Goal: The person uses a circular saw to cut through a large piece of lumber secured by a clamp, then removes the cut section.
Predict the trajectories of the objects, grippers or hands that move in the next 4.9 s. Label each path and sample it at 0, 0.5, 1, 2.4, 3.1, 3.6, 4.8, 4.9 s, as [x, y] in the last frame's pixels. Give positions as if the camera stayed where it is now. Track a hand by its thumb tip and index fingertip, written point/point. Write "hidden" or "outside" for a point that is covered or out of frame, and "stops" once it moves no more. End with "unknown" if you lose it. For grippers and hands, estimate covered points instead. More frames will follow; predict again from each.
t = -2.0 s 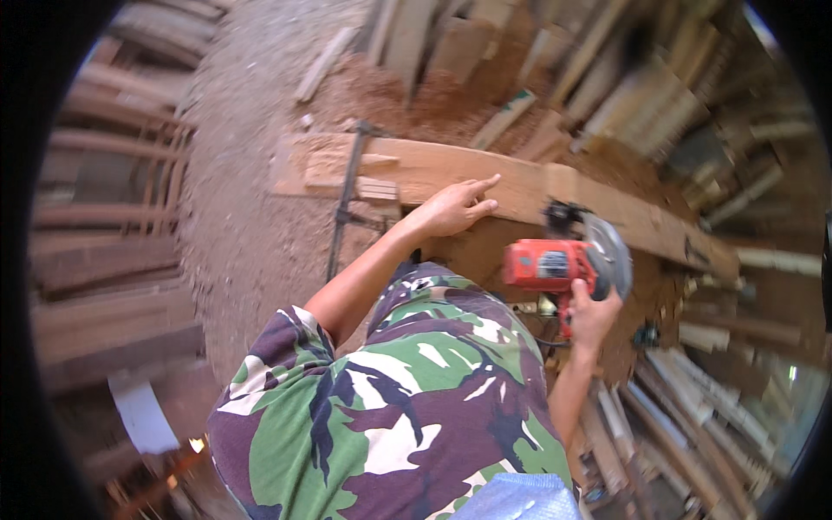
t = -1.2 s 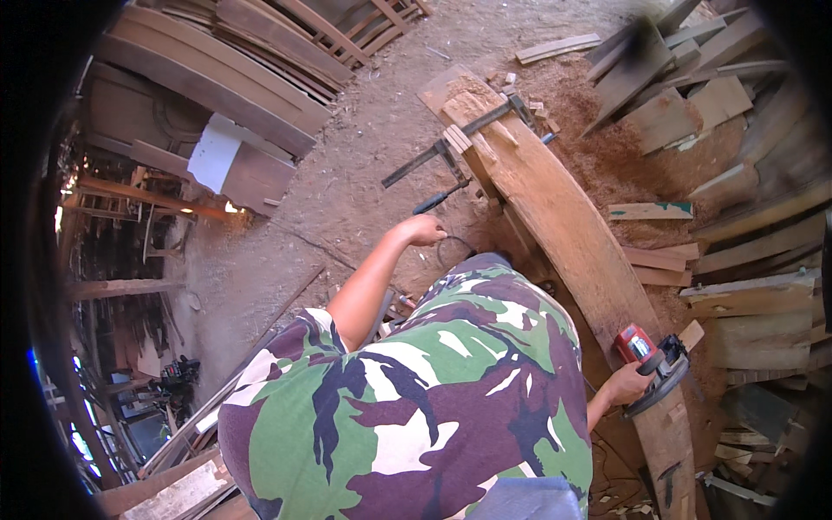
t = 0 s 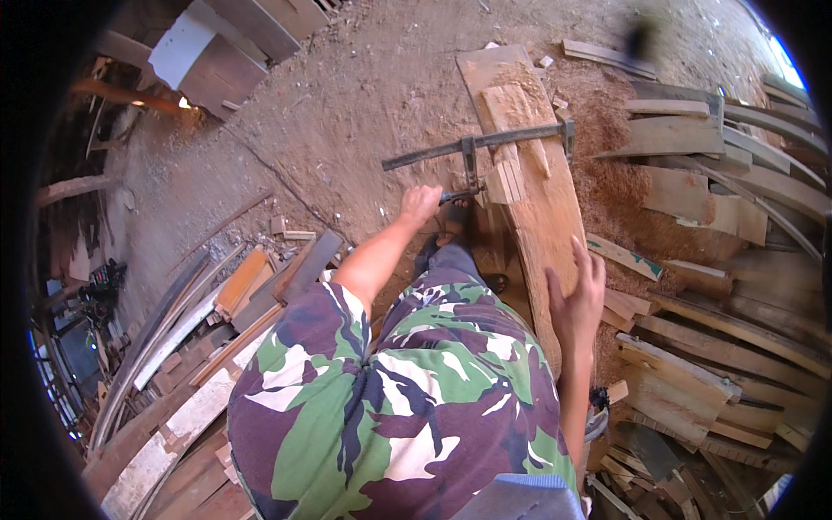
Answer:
bundle of thin wooden slats: [504, 183] [504, 183] [491, 179] [468, 153] [473, 154] [539, 195] [509, 212] [509, 232]
left hand: [436, 197]/[434, 196] [443, 214]/[445, 197] [450, 220]/[447, 200] [443, 210]/[435, 197] [445, 203]/[434, 202] [459, 211]/[452, 211] [479, 181]/[478, 187] [480, 181]/[480, 187]
right hand: [553, 271]/[579, 241] [499, 197]/[522, 181] [498, 191]/[518, 180] [499, 186]/[518, 171] [526, 240]/[550, 216] [607, 286]/[628, 277] [527, 268]/[549, 234] [531, 266]/[551, 230]

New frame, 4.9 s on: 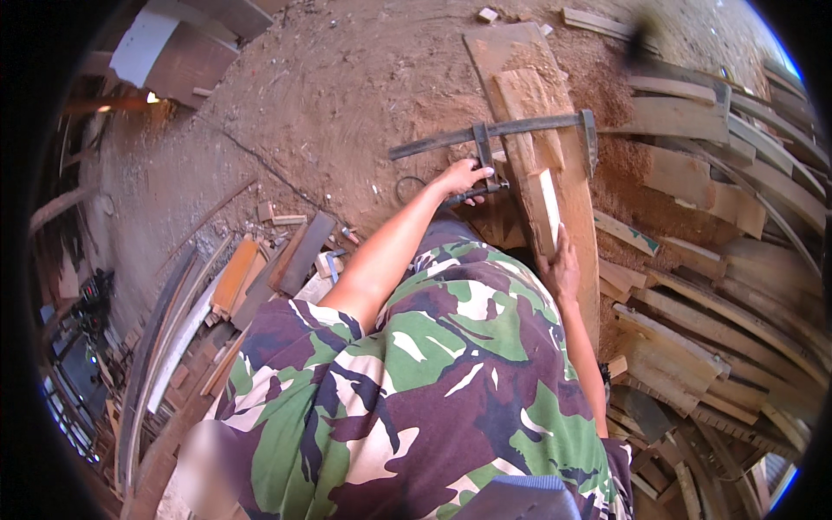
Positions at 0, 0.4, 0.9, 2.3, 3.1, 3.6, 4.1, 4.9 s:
metal bar clamp with blue handle: [484, 131] [478, 133] [481, 133] [475, 136] [481, 138] [480, 137] [460, 128] [473, 122]
short thick wooden plank: [543, 208] [504, 152] [605, 184] [518, 203] [524, 183] [534, 194] stops
left hand: [492, 169]/[489, 173] [493, 170]/[489, 174] [484, 171]/[479, 178] [482, 188]/[474, 180] [487, 185]/[477, 177] [484, 186]/[475, 175] [469, 178]/[461, 166] [477, 176]/[473, 171]
right hand: [543, 256]/[563, 222] [513, 193]/[525, 166] [586, 192]/[596, 185] [574, 134]/[594, 134] [522, 190]/[543, 178] [507, 224]/[514, 222] [420, 201]/[429, 194] [432, 201]/[441, 193]

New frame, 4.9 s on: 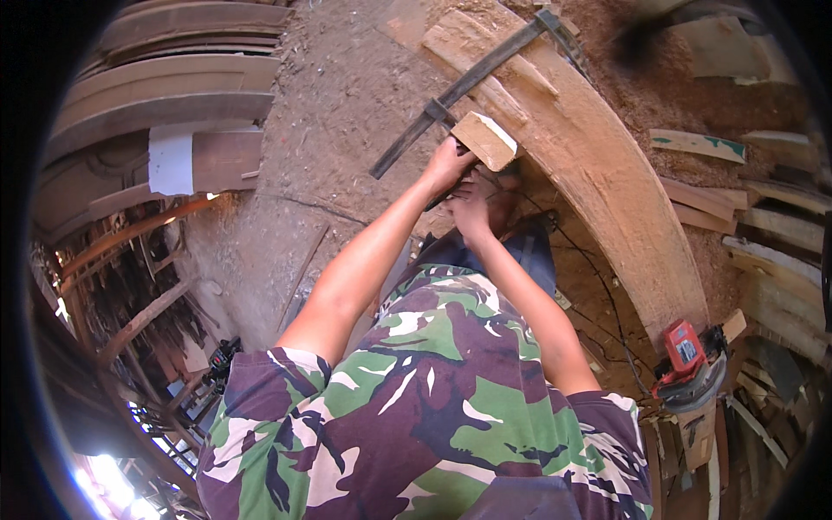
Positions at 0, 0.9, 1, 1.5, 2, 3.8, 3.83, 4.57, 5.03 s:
metal bar clamp with blue handle: [449, 99] [459, 110] [459, 110] [461, 107] [468, 107] stops
left hand: [480, 151]/[478, 148] [487, 168]/[479, 157] [488, 173]/[485, 167] [486, 166]/[487, 169] [474, 191]/[482, 185] [470, 198]/[466, 192] [470, 197]/[464, 188] [470, 197]/[458, 185] [475, 197]/[464, 205]
right hand: [451, 196]/[459, 184] [555, 65]/[591, 60] [557, 64]/[589, 59] [565, 55]/[589, 58] [569, 58]/[598, 62] [568, 56]/[592, 60] [569, 56]/[592, 60] [567, 57]/[594, 60] [634, 147]/[587, 126]

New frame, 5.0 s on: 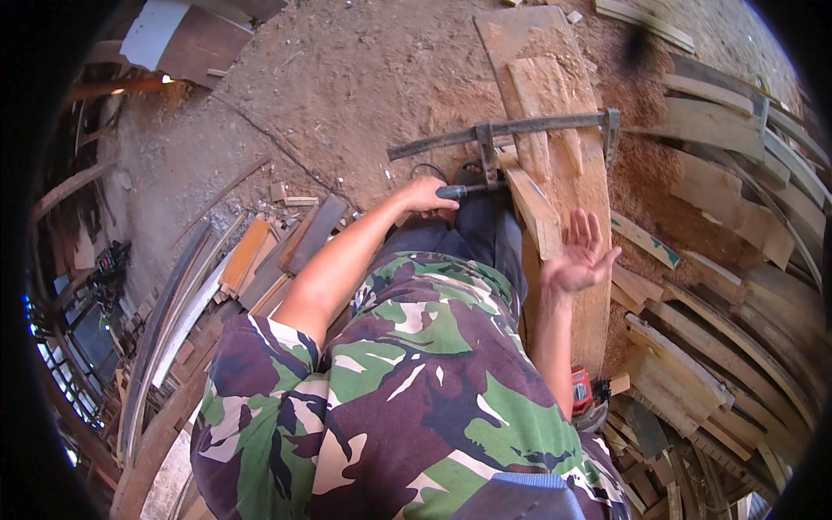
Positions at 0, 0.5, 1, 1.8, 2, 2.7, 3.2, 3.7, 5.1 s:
metal bar clamp with blue handle: [493, 130] [492, 126] [492, 123] [491, 106] [471, 94] [483, 101] [484, 111] [486, 125] [482, 99]
left hand: [458, 207]/[441, 207] [457, 205]/[447, 204] [447, 189]/[442, 186] [448, 182]/[446, 184] [438, 177]/[437, 176] [451, 189]/[457, 186] [443, 183]/[444, 182] [447, 206]/[455, 222] [446, 175]/[443, 163]
right hand: [619, 246]/[592, 211] [613, 216]/[579, 183] [603, 268]/[586, 244] [559, 379]/[556, 370] [563, 366]/[561, 359] [552, 325]/[553, 318] [558, 265]/[558, 257] [552, 233]/[551, 229] [575, 398]/[581, 397]

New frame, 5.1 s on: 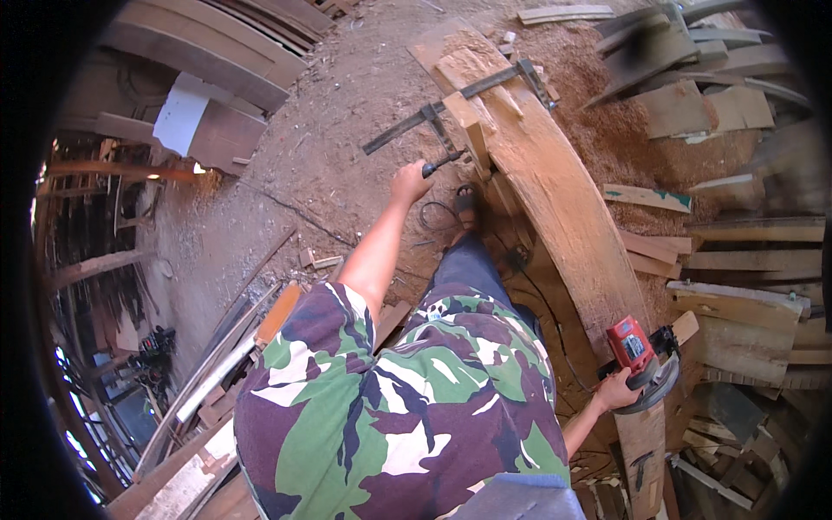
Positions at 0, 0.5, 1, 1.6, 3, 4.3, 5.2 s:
red and grey circular saw: [642, 361] [546, 260] [475, 209] [469, 196] [454, 180] [444, 153] [426, 131]
left hand: [426, 178]/[423, 169] [424, 155]/[426, 140] [436, 175]/[424, 142] [423, 159]/[416, 132] [399, 136]/[399, 124] [389, 112]/[394, 107] [377, 99]/[388, 91]
right hand: [631, 364]/[640, 364] [551, 322]/[562, 301] [467, 251]/[473, 225] [451, 232]/[463, 211] [429, 237]/[437, 206] [409, 205]/[419, 184] [390, 180]/[395, 154]

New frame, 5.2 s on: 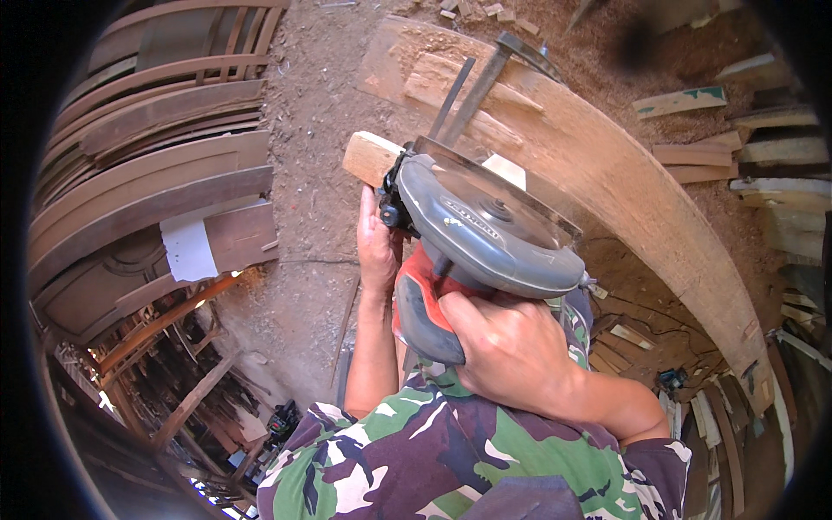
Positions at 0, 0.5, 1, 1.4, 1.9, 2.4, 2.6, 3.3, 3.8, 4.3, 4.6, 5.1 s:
red and grey circular saw: [468, 240] [356, 167] [400, 296] [409, 361] [321, 345] [208, 288] [198, 256] [234, 23] [384, 23] [357, 73] [385, 87] [421, 88]
left hand: [381, 208]/[380, 170] [296, 169]/[313, 136] [336, 268]/[344, 232] [350, 321]/[334, 281] [287, 330]/[277, 296] [205, 293]/[206, 265] [192, 262]/[196, 235] [212, 16]/outside outside [480, 53]/[544, 86] [508, 87]/[559, 131] [524, 106]/[563, 148]
right hand: [469, 340]/[461, 320] [327, 237]/[329, 215] [393, 387]/[384, 369] [413, 451]/[401, 445] [342, 431]/[331, 420] [224, 349]/[217, 340] [205, 321]/[198, 311] [161, 109]/[168, 83] [261, 28]/[307, 9] [282, 37]/[299, 62] [327, 44]/[343, 78] [373, 37]/[381, 73]

